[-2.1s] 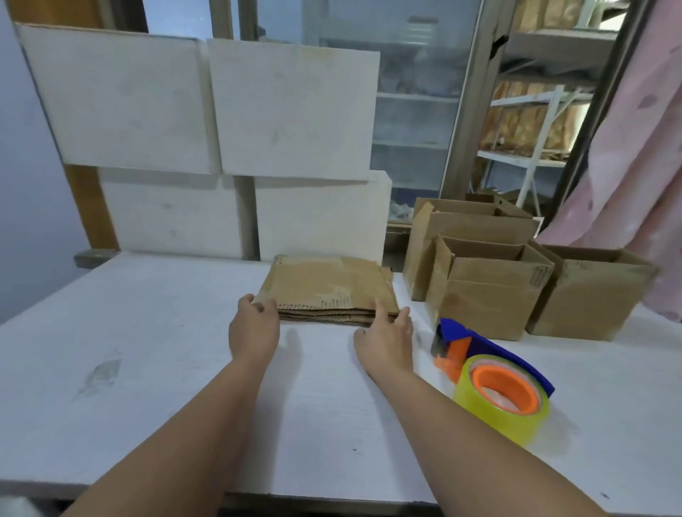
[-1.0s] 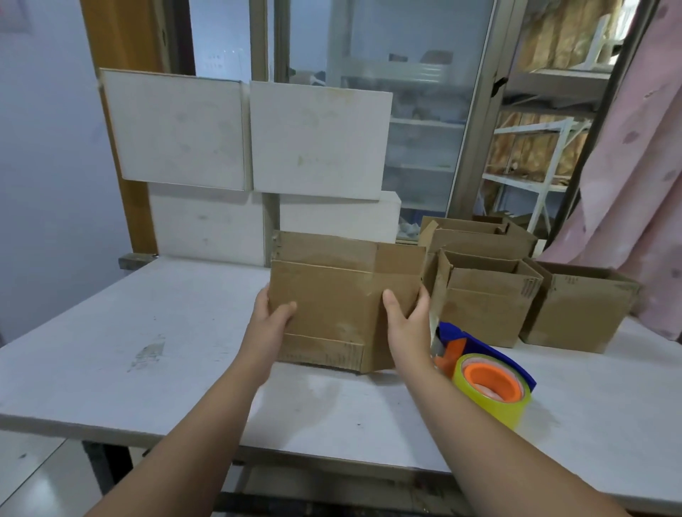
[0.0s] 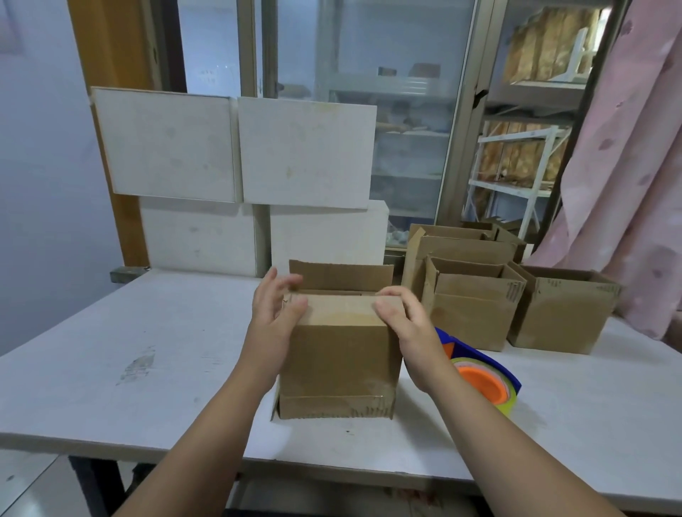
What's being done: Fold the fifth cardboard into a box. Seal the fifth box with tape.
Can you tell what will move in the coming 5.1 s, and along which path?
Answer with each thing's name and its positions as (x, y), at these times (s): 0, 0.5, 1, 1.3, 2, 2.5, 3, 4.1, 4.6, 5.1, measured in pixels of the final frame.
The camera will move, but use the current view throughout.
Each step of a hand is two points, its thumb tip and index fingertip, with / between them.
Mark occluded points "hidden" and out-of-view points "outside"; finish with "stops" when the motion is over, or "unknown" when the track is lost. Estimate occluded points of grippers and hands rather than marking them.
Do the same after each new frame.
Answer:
brown cardboard box: (339, 346) (337, 340) (329, 293) (327, 302) (335, 350) (338, 348) (339, 352) (347, 355) stops
blue and orange tape dispenser with yellow tape roll: (482, 377) (482, 377) (482, 377) (482, 377) (482, 377) (482, 377) (482, 377) (467, 380) (440, 339) (382, 259)
left hand: (310, 292)/(306, 279) (293, 284)/(306, 283) (267, 252)/(304, 277) (278, 308)/(278, 301) (306, 302)/(308, 287) (328, 319)/(297, 272) (301, 314)/(308, 302) (354, 329)/(351, 343) (353, 330)/(357, 337) (338, 314)/(357, 314)
right hand: (370, 297)/(372, 296) (377, 275)/(370, 281) (338, 287)/(318, 250) (339, 293)/(380, 260) (367, 385)/(392, 299) (372, 325)/(387, 285) (382, 315)/(372, 309) (471, 377)/(468, 365) (436, 349)/(423, 349) (380, 269)/(380, 256)

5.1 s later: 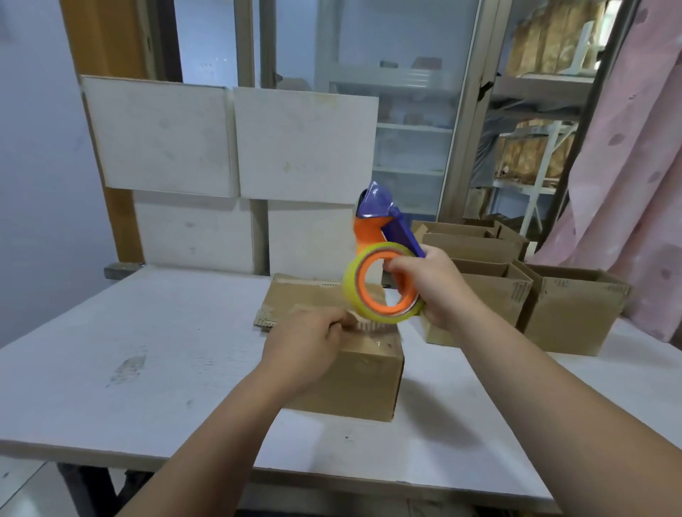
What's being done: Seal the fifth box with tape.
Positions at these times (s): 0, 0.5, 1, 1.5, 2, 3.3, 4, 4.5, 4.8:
brown cardboard box: (343, 365) (331, 367) (331, 367) (331, 367) (331, 367) (331, 367) (328, 381) (321, 380) (328, 383)
blue and orange tape dispenser with yellow tape roll: (384, 258) (359, 288) (355, 288) (351, 267) (341, 274) (322, 281) stops
left hand: (337, 315)/(357, 315) (310, 274)/(313, 273) (298, 269)/(301, 271) (290, 272)/(293, 276) (267, 291)/(275, 298) (274, 330)/(282, 331) (282, 334)/(287, 339) (263, 314)/(275, 302) (297, 329)/(288, 306)
right hand: (381, 268)/(381, 254) (358, 295)/(368, 249) (357, 298)/(365, 247) (357, 284)/(357, 242) (344, 282)/(351, 253) (327, 293)/(345, 247) (334, 296)/(345, 250) (334, 295)/(346, 247) (327, 289)/(345, 247)

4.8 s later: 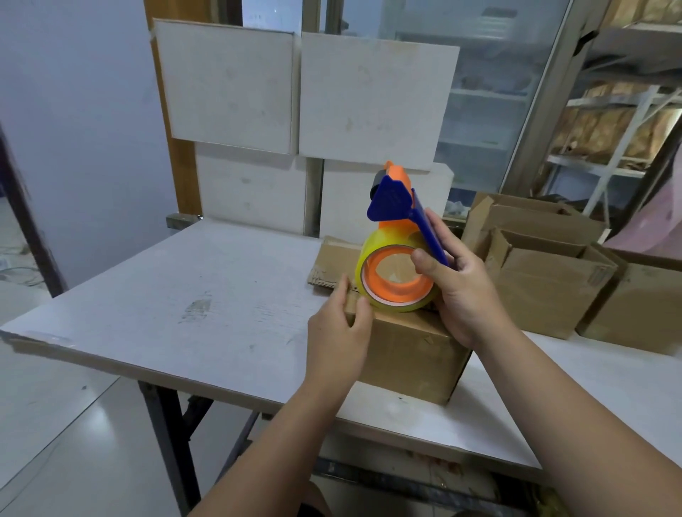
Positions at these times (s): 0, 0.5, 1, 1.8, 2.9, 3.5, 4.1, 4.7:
brown cardboard box: (403, 343) (406, 343) (415, 341) (427, 342) (445, 354) (452, 357) (441, 353) (400, 335)
blue and orange tape dispenser with yellow tape roll: (397, 243) (398, 242) (427, 258) (475, 261) (533, 277) (533, 320) (520, 329) (471, 324)
left hand: (362, 289)/(352, 266) (386, 296)/(374, 280) (374, 297)/(379, 272) (383, 303)/(383, 269) (395, 307)/(386, 282) (396, 305)/(387, 282) (456, 313)/(424, 281) (446, 321)/(414, 290)
right hand: (407, 250)/(421, 209) (409, 255)/(422, 209) (431, 252)/(423, 203) (475, 264)/(488, 216) (555, 286)/(547, 241) (545, 326)/(546, 281) (535, 333)/(527, 290) (468, 310)/(464, 265)

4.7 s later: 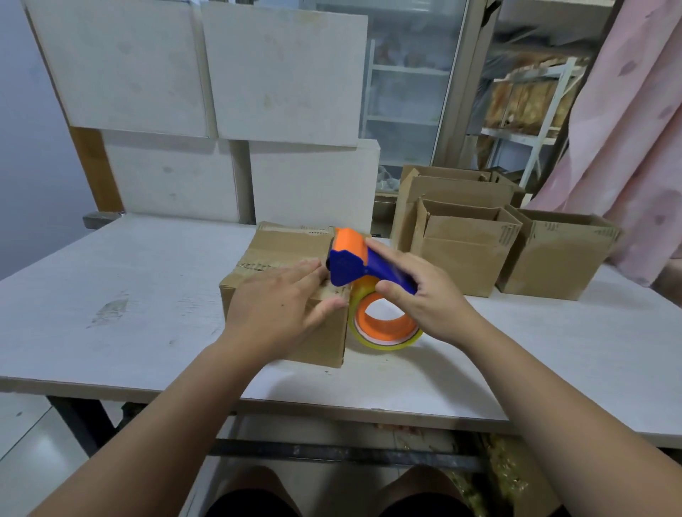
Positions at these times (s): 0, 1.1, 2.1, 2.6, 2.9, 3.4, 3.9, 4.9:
brown cardboard box: (288, 307) (266, 305) (266, 307) (266, 306) (263, 301) stops
blue and orange tape dispenser with yellow tape roll: (377, 290) (377, 291) (406, 316) (409, 303) (410, 280) (407, 280) (420, 334) (413, 319)
left hand: (349, 289)/(332, 264) (331, 292)/(315, 253) (314, 292)/(310, 254) (348, 324)/(330, 245) (336, 312)/(335, 275) (350, 324)/(333, 294) (357, 341)/(351, 293) (333, 292)/(343, 267)
right hand: (373, 277)/(367, 234) (379, 282)/(374, 236) (393, 306)/(382, 264) (372, 294)/(354, 265) (361, 278)/(347, 262) (356, 279)/(358, 274) (387, 311)/(396, 325) (403, 292)/(402, 317)

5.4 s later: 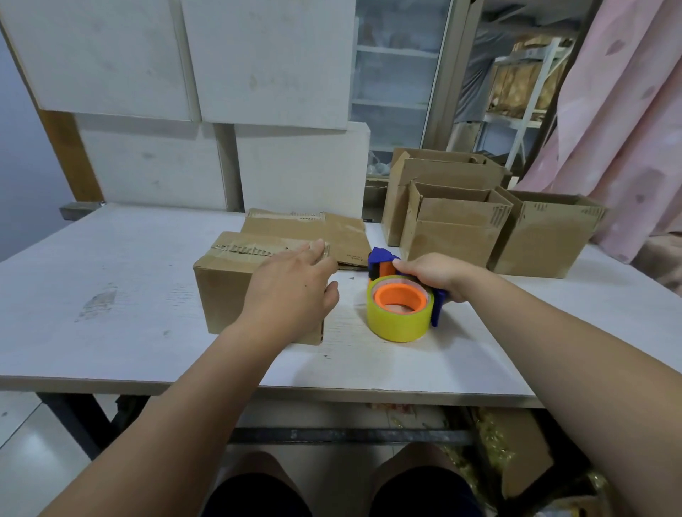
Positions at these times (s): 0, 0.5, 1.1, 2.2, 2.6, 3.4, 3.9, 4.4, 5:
brown cardboard box: (261, 287) (262, 286) (258, 293) (281, 301) (287, 288) (285, 278) (288, 281) (293, 283) (300, 283)
blue and orange tape dispenser with yellow tape roll: (401, 296) (401, 300) (405, 306) (405, 306) (405, 306) (400, 298) (397, 295) (397, 274) (398, 247)
left hand: (332, 269)/(331, 256) (329, 261)/(328, 262) (326, 263)/(315, 212) (293, 296)/(299, 262) (293, 289)/(291, 267) (307, 282)/(302, 260) (341, 267)/(325, 247) (376, 260)/(342, 269) (354, 249)/(354, 254)
right hand: (391, 261)/(398, 282) (385, 243)/(384, 236) (320, 255)/(306, 242) (301, 292)/(310, 277) (340, 253)/(329, 244) (399, 302)/(409, 291) (401, 306)/(404, 304) (402, 279)/(408, 278) (390, 252)/(383, 247)

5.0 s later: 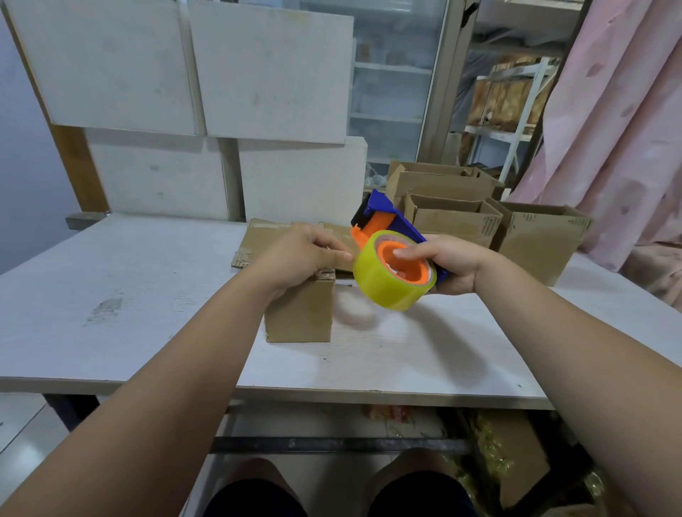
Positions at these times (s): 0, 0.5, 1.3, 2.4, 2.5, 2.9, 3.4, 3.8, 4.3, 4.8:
blue and orange tape dispenser with yellow tape roll: (392, 254) (393, 225) (391, 256) (414, 234) (405, 231) (360, 220) (333, 226) (309, 234) (304, 236) (299, 242)
left hand: (352, 256)/(352, 261) (357, 237)/(359, 249) (331, 241)/(332, 245) (330, 237)/(331, 241) (323, 230)/(324, 234) (303, 224)/(305, 224) (265, 240)/(268, 247) (253, 264)/(260, 265) (257, 271)/(263, 275) (261, 278)/(264, 275)
right hand: (385, 259)/(379, 254) (394, 212)/(387, 186) (395, 269)/(384, 216) (412, 243)/(420, 186) (400, 242)/(410, 186) (357, 223)/(379, 173) (331, 233)/(333, 175) (313, 242)/(305, 181) (309, 240)/(301, 180) (306, 249)/(297, 185)

